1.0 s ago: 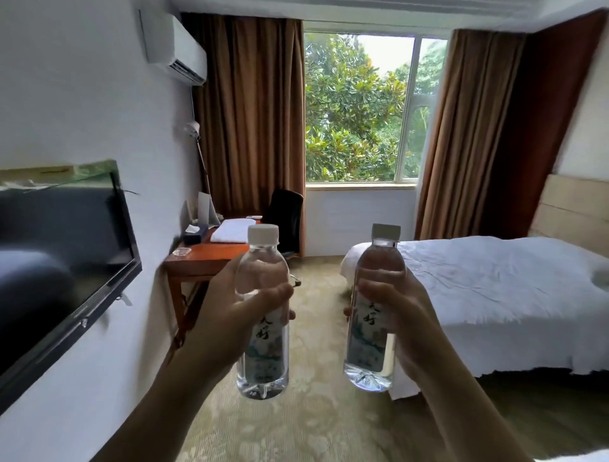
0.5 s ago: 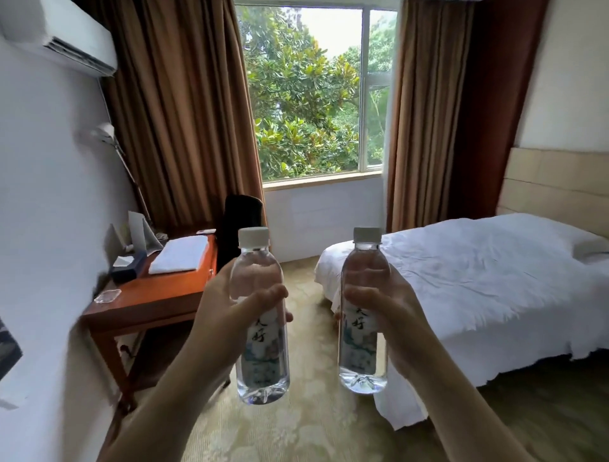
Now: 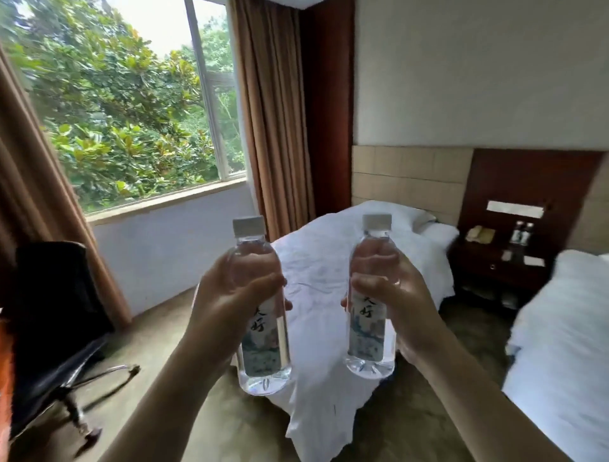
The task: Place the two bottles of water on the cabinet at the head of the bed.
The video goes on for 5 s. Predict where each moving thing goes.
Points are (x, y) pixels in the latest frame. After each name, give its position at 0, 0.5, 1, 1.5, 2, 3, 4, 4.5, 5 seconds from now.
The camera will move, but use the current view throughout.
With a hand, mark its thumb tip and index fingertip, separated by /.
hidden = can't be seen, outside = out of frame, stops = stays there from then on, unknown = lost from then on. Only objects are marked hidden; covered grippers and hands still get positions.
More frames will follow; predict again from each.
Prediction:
clear water bottle with white cap: (258, 309) (388, 214) (457, 180) (470, 165) (501, 157) (515, 196) (504, 238) stops
clear water bottle with white cap: (372, 299) (454, 229) (511, 197) (506, 171) (527, 158) (541, 200) (540, 243) stops
left hand: (284, 281)/(280, 260) (406, 203)/(408, 194) (472, 171)/(471, 166) (479, 159)/(479, 156) (510, 153)/(510, 147) (521, 200)/(518, 193) (509, 242)/(505, 239) stops
right hand: (351, 279)/(351, 261) (444, 217)/(457, 206) (504, 186)/(511, 186) (500, 163)/(504, 166) (524, 153)/(529, 152) (537, 202)/(541, 199) (530, 247)/(534, 242) stops

